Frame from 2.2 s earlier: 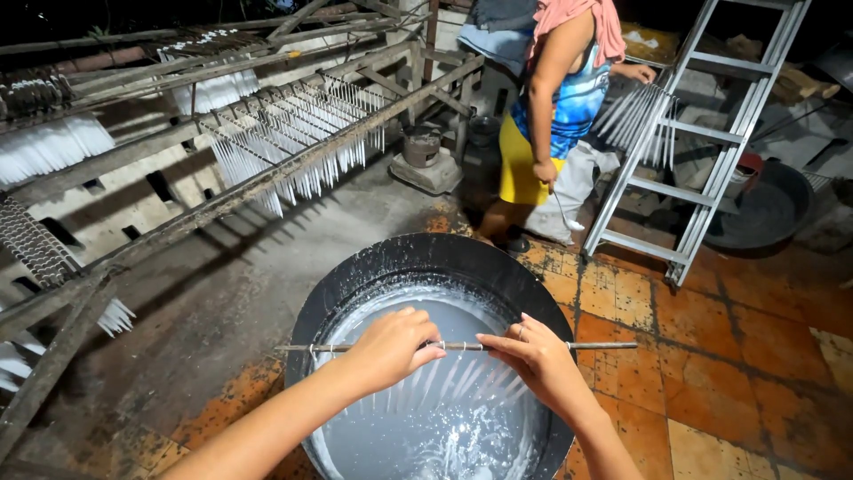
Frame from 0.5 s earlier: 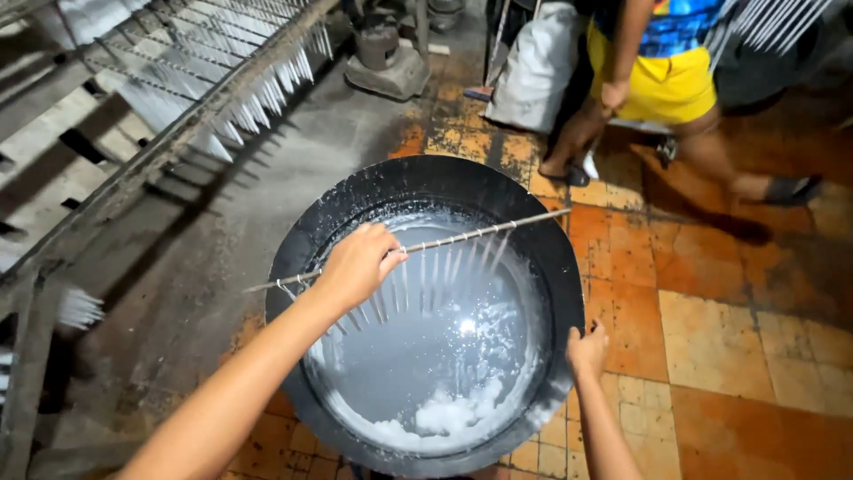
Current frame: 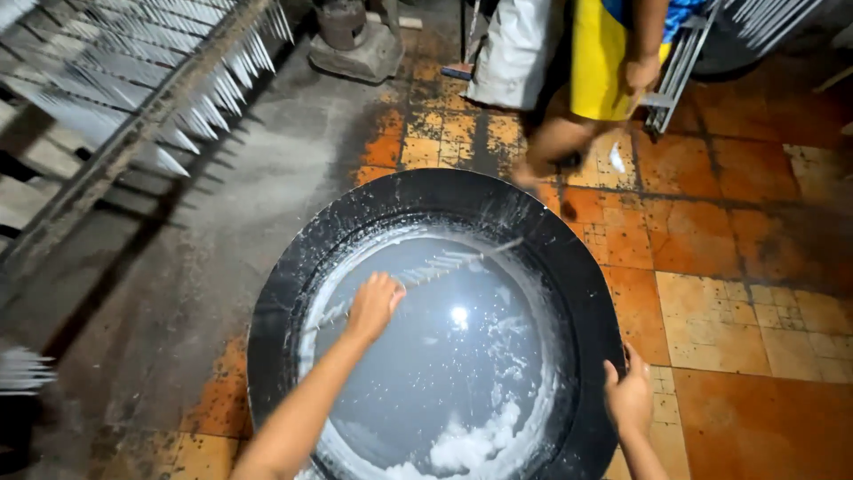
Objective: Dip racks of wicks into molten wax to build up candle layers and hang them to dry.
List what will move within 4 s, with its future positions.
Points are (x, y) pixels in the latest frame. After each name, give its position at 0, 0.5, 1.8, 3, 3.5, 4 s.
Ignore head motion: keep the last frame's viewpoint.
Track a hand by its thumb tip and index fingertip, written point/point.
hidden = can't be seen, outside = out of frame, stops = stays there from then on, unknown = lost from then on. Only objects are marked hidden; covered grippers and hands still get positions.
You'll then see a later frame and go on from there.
stick with hanging white candles: (414, 284) (422, 325) (441, 308) (426, 298) (432, 318) (431, 325)
left hand: (405, 294)/(395, 294) (420, 330)/(412, 328) (439, 327)/(405, 323) (420, 310)/(401, 310) (422, 326)/(414, 326) (425, 334)/(419, 333)
right hand: (610, 363)/(627, 344) (614, 365)/(631, 343) (596, 341)/(613, 323) (606, 355)/(645, 339) (617, 363)/(639, 339) (623, 363)/(644, 340)

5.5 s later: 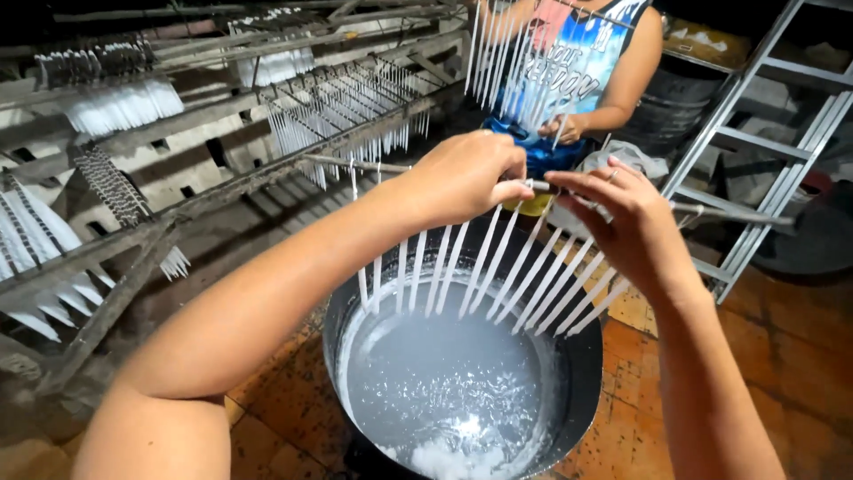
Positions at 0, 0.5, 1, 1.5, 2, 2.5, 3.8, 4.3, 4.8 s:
stick with hanging white candles: (533, 185) (532, 179) (545, 186) (542, 209) (501, 257) (463, 300) (474, 256) (493, 248) (487, 255)
left hand: (534, 196)/(515, 185) (507, 189)/(492, 183) (519, 196)/(496, 188) (536, 212)/(517, 203) (478, 268)/(470, 260) (447, 304)/(443, 300) (458, 260)/(449, 258) (468, 256)/(463, 250) (475, 260)/(466, 254)
right hand: (564, 202)/(550, 173) (578, 194)/(558, 171) (579, 198)/(558, 177) (559, 219)/(545, 185) (530, 263)/(543, 225) (590, 416)/(627, 406) (589, 417)/(617, 403) (569, 279)/(553, 252) (567, 292)/(547, 259)

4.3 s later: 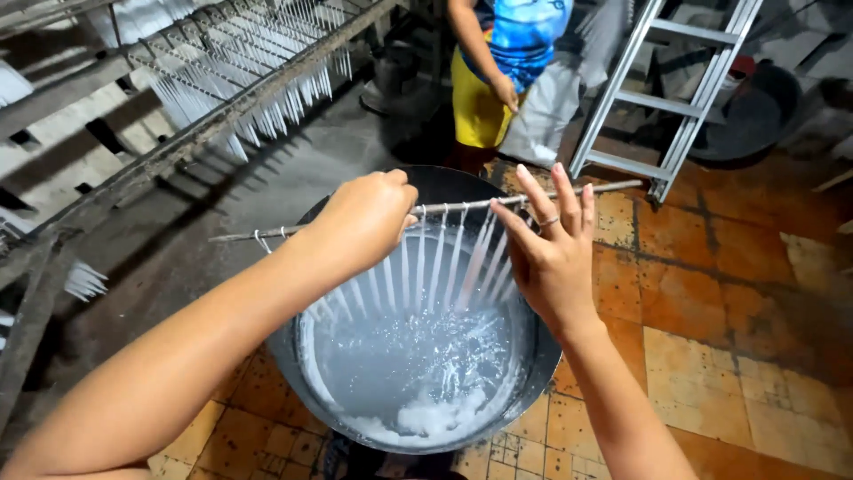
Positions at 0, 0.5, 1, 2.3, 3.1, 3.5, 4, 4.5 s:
stick with hanging white candles: (429, 209) (422, 222) (417, 219) (418, 281) (419, 186) (423, 178) (441, 180) (429, 195)
left hand: (405, 222)/(397, 216) (410, 229)/(399, 224) (397, 232)/(391, 222) (397, 287)/(398, 287) (402, 195)/(389, 192) (407, 187)/(393, 179) (409, 186)/(400, 181) (405, 210)/(388, 201)
right hand: (516, 229)/(495, 204) (515, 247)/(487, 216) (534, 267)/(560, 234) (565, 348)/(589, 326) (553, 327)/(589, 312) (492, 199)/(489, 161) (520, 193)/(509, 175) (612, 263)/(651, 248)

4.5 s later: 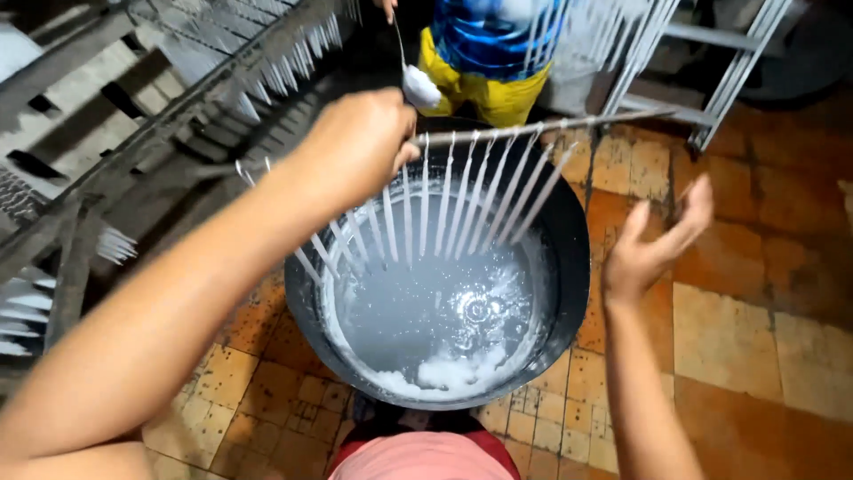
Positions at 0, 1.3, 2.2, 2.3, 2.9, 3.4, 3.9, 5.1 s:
stick with hanging white candles: (437, 139) (439, 200) outside outside outside outside outside outside
left hand: (411, 156)/(392, 147) (423, 208)/(416, 205) outside outside outside outside outside unknown
right hand: (645, 210)/(693, 191) (579, 302)/(603, 287) (578, 283)/(603, 268) (578, 283)/(604, 268) (438, 312)/(429, 302) (324, 308)/(295, 273) (309, 295)/(296, 265) (481, 295)/(484, 307)

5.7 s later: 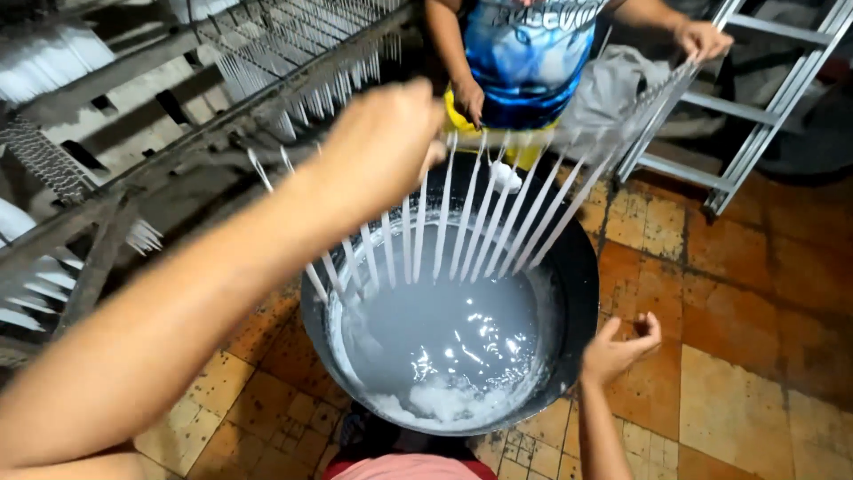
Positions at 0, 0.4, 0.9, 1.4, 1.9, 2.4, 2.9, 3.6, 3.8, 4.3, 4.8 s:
stick with hanging white candles: (446, 140) (447, 228) (445, 316) (449, 306) (451, 270) (492, 106) outside outside outside (470, 240) (445, 279)
left hand: (427, 147)/(420, 142) (434, 236)/(426, 229) (433, 319)/(431, 314) (432, 311)/(432, 307) (437, 277)/(427, 273) (455, 124)/(439, 110) outside outside (486, 2)/outside (439, 256)/(433, 249) (430, 287)/(426, 283)
right hand: (622, 323)/(649, 315) (589, 344)/(617, 337) (590, 350)/(611, 338) (590, 346)/(610, 334) (586, 338)/(609, 327) (584, 332)/(607, 321) (585, 330)/(597, 319) (576, 326)/(584, 321) (579, 328)/(590, 323) (582, 346)/(590, 342) (589, 353)/(596, 348)

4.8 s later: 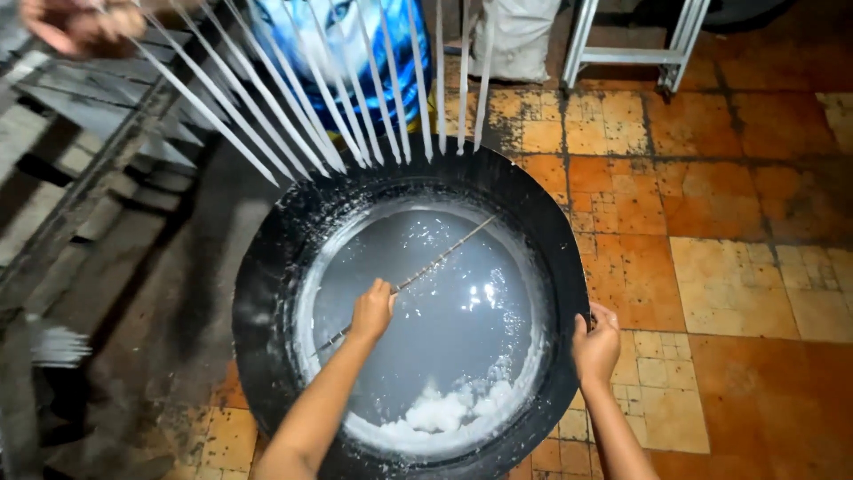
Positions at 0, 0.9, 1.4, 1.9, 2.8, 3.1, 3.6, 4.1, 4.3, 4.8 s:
stick with hanging white candles: (407, 283) (341, 228) hidden hidden (400, 268) (407, 285) (393, 262) (239, 151) (87, 60) hidden
left hand: (394, 297)/(387, 295) (326, 251)/(313, 240) unknown
right hand: (578, 317)/(584, 309) (569, 296)/(577, 288) (567, 291)/(573, 282) (563, 289)/(569, 280) (571, 317)/(581, 313) (577, 318)/(583, 314) (574, 311)/(579, 304) (565, 298)/(571, 289) stops

